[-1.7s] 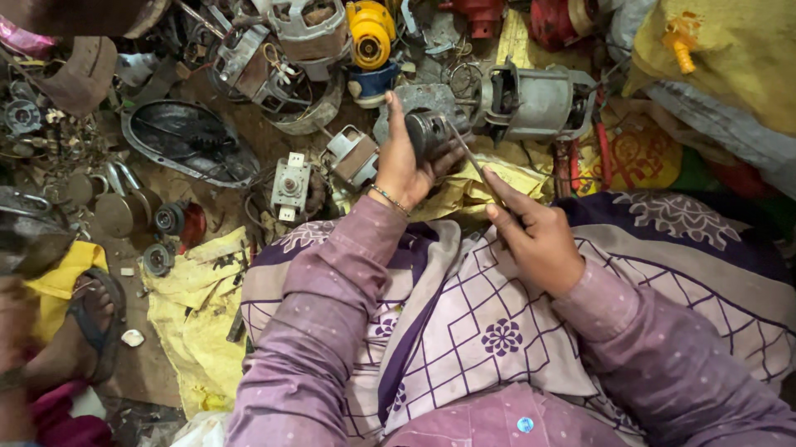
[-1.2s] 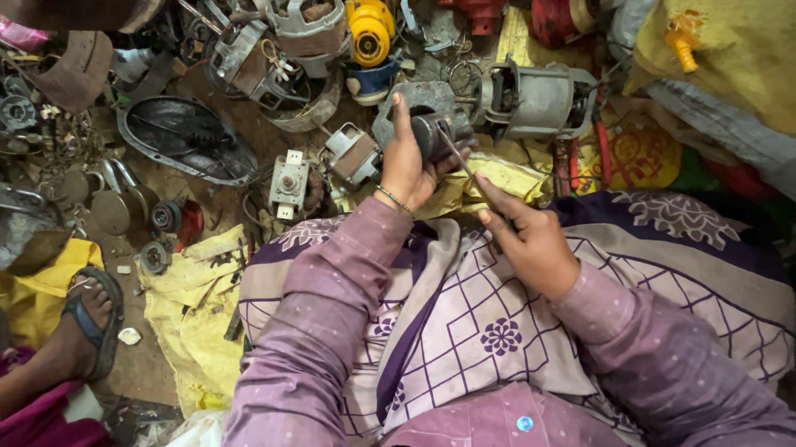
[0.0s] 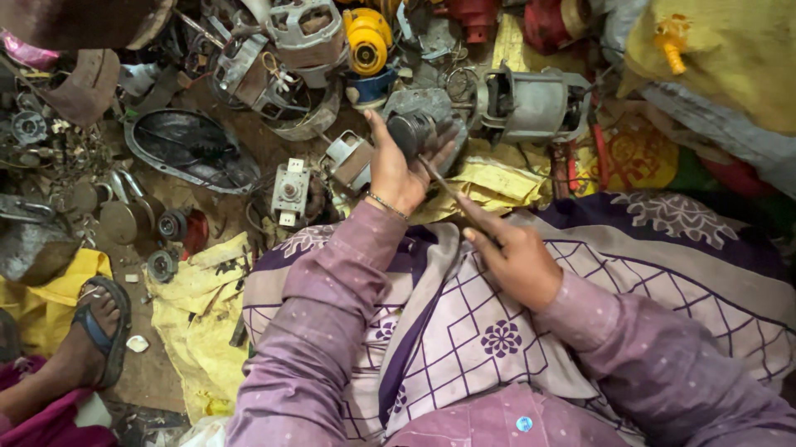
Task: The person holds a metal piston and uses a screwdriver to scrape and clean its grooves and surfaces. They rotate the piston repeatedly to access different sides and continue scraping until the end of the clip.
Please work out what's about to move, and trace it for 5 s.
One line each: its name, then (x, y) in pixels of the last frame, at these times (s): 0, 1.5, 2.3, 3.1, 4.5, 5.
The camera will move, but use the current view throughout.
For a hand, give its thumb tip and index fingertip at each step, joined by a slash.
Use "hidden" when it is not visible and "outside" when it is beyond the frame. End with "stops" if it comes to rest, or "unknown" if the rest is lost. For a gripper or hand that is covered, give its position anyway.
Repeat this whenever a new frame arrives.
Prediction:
metal piston: (412, 133) (439, 137) (433, 135) (430, 127) (442, 130) (446, 134)
dark-handled screwdriver: (468, 209) (493, 185) (489, 187) (489, 190) (507, 183) (501, 188)
left hand: (363, 111)/(431, 123) (421, 109)/(448, 121) (409, 106)/(450, 132) (396, 106)/(455, 126) (408, 103)/(460, 127) (418, 106)/(457, 130)
right hand: (467, 237)/(462, 196) (489, 205)/(489, 163) (489, 210)/(480, 173) (487, 210)/(485, 168) (507, 205)/(504, 165) (505, 210)/(498, 173)

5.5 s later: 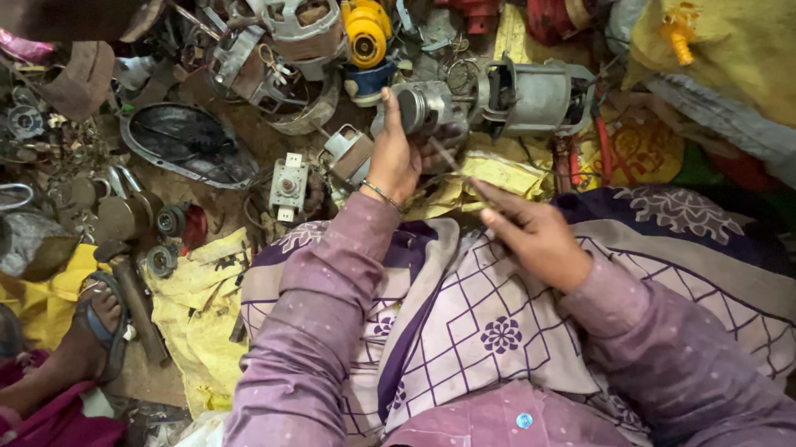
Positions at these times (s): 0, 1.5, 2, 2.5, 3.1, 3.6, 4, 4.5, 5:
metal piston: (417, 112) (427, 106) (444, 125) (454, 137) (455, 145) (461, 159) (460, 164) (451, 146) (456, 149)
dark-handled screwdriver: (478, 192) (507, 169) (525, 176) (533, 178) (535, 185) (531, 194) (522, 196) (549, 180) (536, 185)
left hand: (381, 92)/(434, 101) (449, 125)/(423, 80) (448, 147)/(447, 98) (475, 163)/(454, 113) (464, 164)/(460, 120) (459, 172)/(471, 132) (458, 181)/(472, 142) (464, 177)/(470, 124) (463, 174)/(467, 130)
right hand: (484, 220)/(475, 184) (505, 202)/(506, 161) (524, 190)/(518, 165) (535, 189)/(518, 157) (539, 196)/(510, 159) (524, 204)/(498, 169) (521, 209)/(493, 176) (548, 195)/(528, 162) (535, 194)/(518, 158)

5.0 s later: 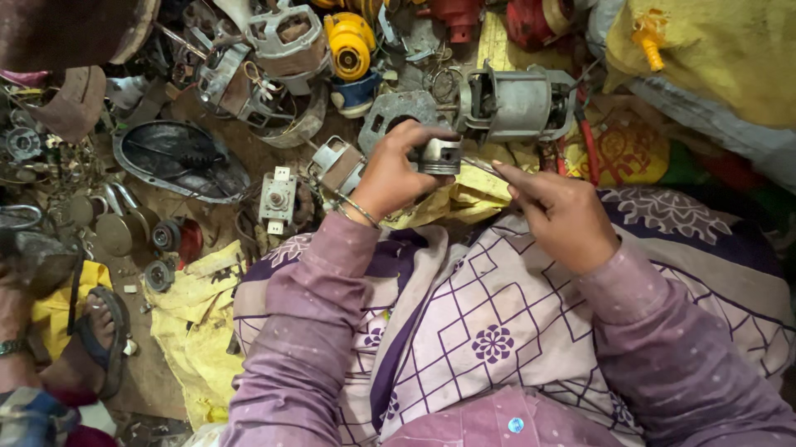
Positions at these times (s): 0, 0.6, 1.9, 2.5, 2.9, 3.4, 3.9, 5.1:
metal piston: (440, 155) (447, 175) (434, 151) (428, 157) (432, 163) (434, 167) (434, 169) (430, 149)
dark-handled screwdriver: (520, 189) (503, 202) (520, 188) (516, 193) (516, 196) (517, 198) (515, 201) (523, 186)
left hand: (448, 180)/(450, 136) (442, 188)/(456, 153) (447, 186)/(446, 122) (443, 189)/(454, 131) (448, 189)/(460, 138) (453, 181)/(465, 146) (451, 183)/(465, 147) (442, 189)/(451, 122)
right hand: (520, 198)/(500, 162) (505, 215)/(474, 182) (512, 195)/(498, 167) (512, 202)/(494, 173) (511, 202)/(493, 174) (516, 203)/(493, 174) (511, 207)/(490, 181) (517, 195)/(504, 167)

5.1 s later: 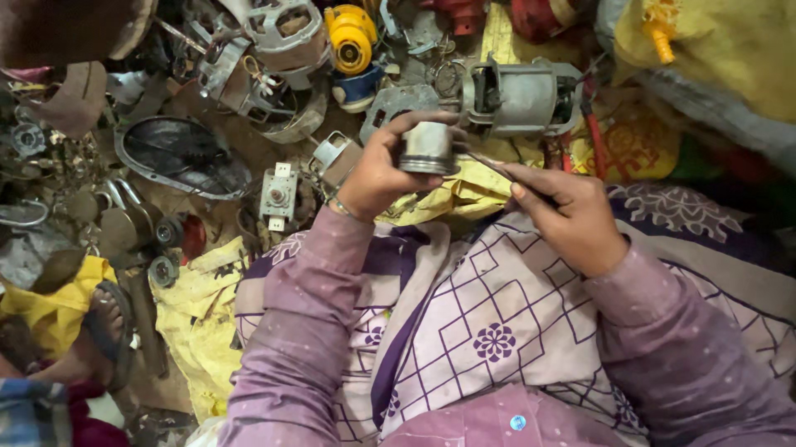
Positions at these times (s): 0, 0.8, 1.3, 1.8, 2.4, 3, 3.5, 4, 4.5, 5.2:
metal piston: (428, 147) (440, 160) (440, 154) (440, 157) (439, 168) (439, 171) (447, 168) (451, 166) (478, 178) (473, 165)
dark-handled screwdriver: (522, 184) (513, 195) (514, 187) (520, 192) (532, 203) (527, 204) (520, 195) (514, 207) (557, 160) (551, 167)
left hand: (440, 188)/(449, 120) (456, 188)/(454, 130) (456, 180)/(448, 114) (452, 176)/(455, 129) (446, 179)/(454, 144) (442, 181)/(453, 151) (460, 192)/(461, 132) (463, 188)/(462, 169) (472, 191)/(491, 162) (463, 179)/(470, 166)
right hand: (516, 193)/(503, 164) (502, 198)/(499, 179) (502, 187)/(500, 172) (504, 191)/(504, 171) (504, 203)/(493, 183) (504, 205)/(489, 184) (503, 196)/(500, 176) (486, 201)/(483, 186) (539, 162)/(533, 135) (532, 169)/(518, 149)

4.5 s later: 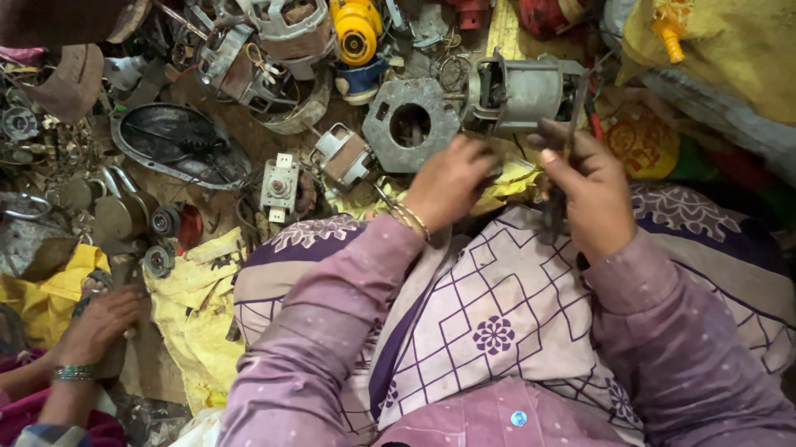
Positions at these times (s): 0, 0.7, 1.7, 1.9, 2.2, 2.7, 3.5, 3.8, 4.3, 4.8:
metal piston: (485, 171) (479, 159) (474, 159) (438, 154) (396, 135) (418, 143) (424, 146) (434, 153) (422, 152) (438, 147)
dark-handled screwdriver: (566, 155) (559, 162) (548, 156) (539, 169) (516, 181) (502, 190) (494, 190) (499, 191) (492, 202) (518, 174)
left hand: (478, 185)/(498, 155) (468, 173)/(476, 160) (466, 171)/(473, 158) (427, 166)/(423, 164) (386, 148)/(377, 118) (406, 148)/(414, 119) (440, 171)/(419, 118) (443, 182)/(427, 131) (433, 177)/(424, 128) (448, 176)/(428, 124)
right hand: (548, 157)/(543, 129) (540, 163)/(527, 143) (539, 143)/(527, 123) (523, 153)/(510, 138) (510, 168)/(492, 159) (492, 189)/(486, 148) (499, 202)/(473, 161) (504, 202)/(475, 159) (496, 211)/(466, 171) (519, 188)/(501, 146)

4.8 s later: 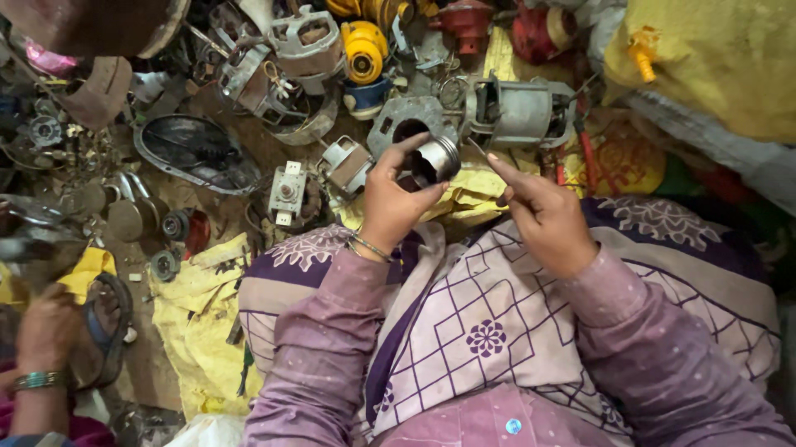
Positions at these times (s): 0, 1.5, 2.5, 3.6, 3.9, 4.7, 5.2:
metal piston: (435, 159) (436, 159) (434, 169) (460, 183) (460, 189) (462, 214) (472, 212)
dark-handled screwdriver: (512, 185) (527, 180) (501, 204) (510, 194) (510, 196) (551, 212) (520, 233)
left hand: (445, 186)/(426, 137) (451, 184)/(423, 138) (436, 189)/(432, 145) (478, 210)/(446, 164) (476, 209)/(442, 169) (456, 238)/(455, 202) (460, 255)/(462, 184)
right hand: (513, 198)/(496, 158) (522, 193)/(508, 153) (502, 219)/(476, 181) (493, 202)/(506, 190) (491, 201)/(504, 195) (541, 191)/(528, 188) (487, 246)/(500, 176)

